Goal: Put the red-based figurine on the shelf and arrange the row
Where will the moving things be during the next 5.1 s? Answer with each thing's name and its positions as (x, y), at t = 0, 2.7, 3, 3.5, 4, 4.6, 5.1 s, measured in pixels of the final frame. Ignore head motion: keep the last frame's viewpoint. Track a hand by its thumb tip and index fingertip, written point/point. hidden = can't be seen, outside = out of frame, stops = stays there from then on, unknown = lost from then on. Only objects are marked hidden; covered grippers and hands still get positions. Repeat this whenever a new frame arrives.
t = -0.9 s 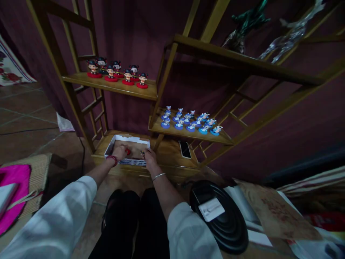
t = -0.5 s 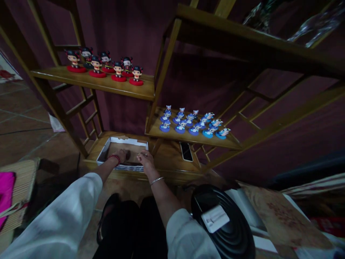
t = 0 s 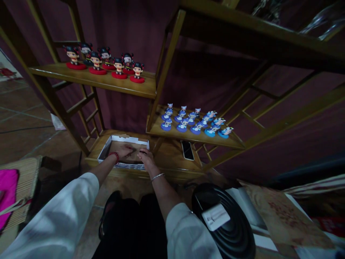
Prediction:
black-haired doll figurine: (140, 155) (139, 172) (136, 172) (133, 175) (132, 173) (133, 173) (142, 167)
left hand: (132, 151)/(131, 151) (141, 167)/(141, 167) (137, 169)/(137, 167) (136, 169)/(138, 168) (133, 166)/(133, 165) (130, 165)/(132, 164) (130, 170)/(131, 163)
right hand: (138, 153)/(139, 150) (139, 161)/(138, 161) (142, 161)/(140, 160) (140, 164)/(140, 161) (134, 168)/(136, 163) (130, 176)/(131, 166) (141, 166)/(145, 163)

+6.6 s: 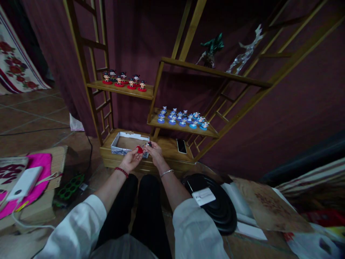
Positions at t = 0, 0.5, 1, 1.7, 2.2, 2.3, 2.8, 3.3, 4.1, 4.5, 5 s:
black-haired doll figurine: (148, 145) (148, 146) (149, 145) (147, 143) (147, 144) (147, 146) (144, 152) (145, 152) (140, 150) (140, 149) (137, 145)
round red figurine base: (140, 150) (140, 150) (141, 148) (140, 147) (142, 148) (141, 149) (139, 155) (139, 154) (135, 149) (135, 151) (132, 150)
left hand: (139, 150)/(139, 147) (138, 148)/(140, 145) (138, 147)/(140, 144) (138, 148)/(140, 142) (140, 149)/(139, 147) (139, 150)/(139, 148) (138, 155)/(139, 153) (138, 154)/(140, 152) (135, 150)/(136, 147) (135, 151)/(136, 149) (131, 149)/(134, 147)
right hand: (146, 145)/(148, 143) (145, 147)/(147, 143) (145, 147)/(147, 142) (144, 146)/(146, 140) (144, 147)/(145, 142) (143, 149)/(144, 144) (142, 154)/(142, 149) (143, 154)/(142, 149) (137, 150)/(136, 148) (136, 149)/(137, 147) (135, 147)/(135, 143)

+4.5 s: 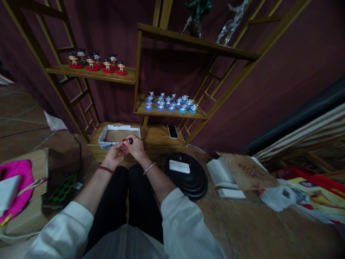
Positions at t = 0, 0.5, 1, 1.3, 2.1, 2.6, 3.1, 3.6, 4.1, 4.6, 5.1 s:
black-haired doll figurine: (129, 141) (125, 137) (124, 136) (124, 137) (130, 134) (131, 133) (131, 134) (130, 134) (129, 135) stops
left hand: (124, 143)/(124, 141) (119, 142)/(122, 139) (119, 142)/(120, 138) (116, 142)/(117, 139) (119, 140)/(119, 136) (122, 140)/(122, 135) (123, 140)/(123, 136) (123, 140)/(124, 137) (123, 140)/(122, 139) stops
right hand: (125, 142)/(126, 139) (123, 139)/(123, 135) (121, 139)/(121, 135) (121, 140)/(121, 136) (126, 137)/(126, 132) (127, 137)/(128, 131) (128, 137)/(128, 132) (129, 137)/(127, 133) (128, 138)/(124, 135) (127, 139)/(122, 137) (127, 139)/(122, 137)

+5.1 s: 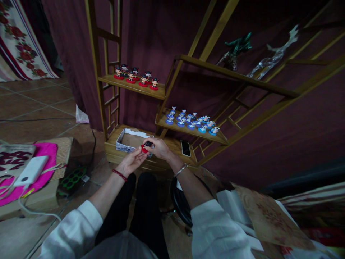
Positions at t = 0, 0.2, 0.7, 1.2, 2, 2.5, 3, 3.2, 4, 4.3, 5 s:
black-haired doll figurine: (148, 145) (148, 145) (147, 145) (145, 144) (146, 145) (147, 145) (145, 146) (143, 147) (141, 149) stops
round red figurine base: (144, 150) (144, 149) (143, 149) (143, 150) (143, 151) (143, 150) (142, 151) (140, 152) (138, 154) stops
left hand: (142, 148)/(143, 148) (142, 149)/(143, 148) (141, 149)/(142, 148) (140, 148)/(143, 149) (140, 149)/(143, 149) (141, 151)/(141, 147) (141, 152)/(141, 147) (139, 154)/(139, 150) stops
right hand: (147, 148)/(143, 145) (147, 148)/(143, 145) (146, 148)/(143, 146) (145, 149)/(141, 143) (144, 148)/(142, 144) (144, 148)/(143, 145) (144, 149)/(141, 144) (142, 151)/(140, 144) stops

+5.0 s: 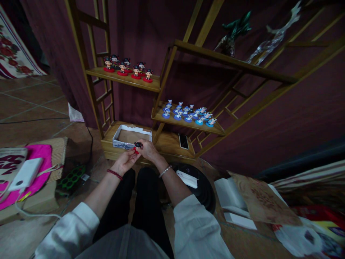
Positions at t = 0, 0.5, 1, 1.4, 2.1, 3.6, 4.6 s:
black-haired doll figurine: (139, 145) (138, 145) (138, 145) (138, 143) (132, 139) (130, 128) (129, 111)
round red figurine base: (136, 151) (135, 151) (136, 151) (136, 149) (131, 144) (128, 134) (127, 118)
left hand: (135, 151)/(136, 148) (135, 152)/(135, 148) (136, 151)/(137, 147) (136, 149)/(136, 145) (130, 144)/(131, 141) (127, 134)/(126, 130) (126, 119)/(128, 115)
right hand: (137, 148)/(136, 144) (137, 148)/(135, 145) (138, 147)/(135, 144) (138, 146)/(135, 143) (134, 143)/(129, 136) (130, 133)/(125, 124) (128, 116)/(125, 108)

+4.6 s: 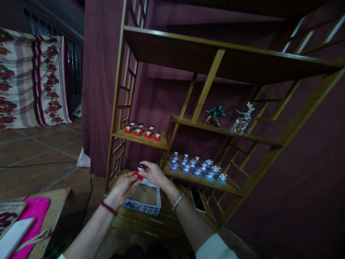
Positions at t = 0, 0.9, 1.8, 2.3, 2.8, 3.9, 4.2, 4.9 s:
black-haired doll figurine: (141, 169) (140, 152) (146, 144) (150, 145) (156, 146) (162, 146) (160, 142) (159, 132)
round red figurine base: (139, 176) (139, 157) (145, 149) (149, 150) (155, 151) (160, 151) (158, 147) (157, 137)
left hand: (138, 177)/(141, 173) (138, 159)/(140, 156) (143, 150)/(146, 148) (146, 151)/(146, 148) (150, 149)/(151, 146) (153, 139)/(156, 139) (149, 138)/(151, 138) (147, 137)/(149, 137)
right hand: (140, 173)/(137, 166) (140, 162)/(140, 151) (143, 151)/(145, 146) (148, 152)/(149, 145) (154, 154)/(156, 147) (159, 153)/(161, 147) (157, 149)/(158, 144) (155, 138)/(158, 134)

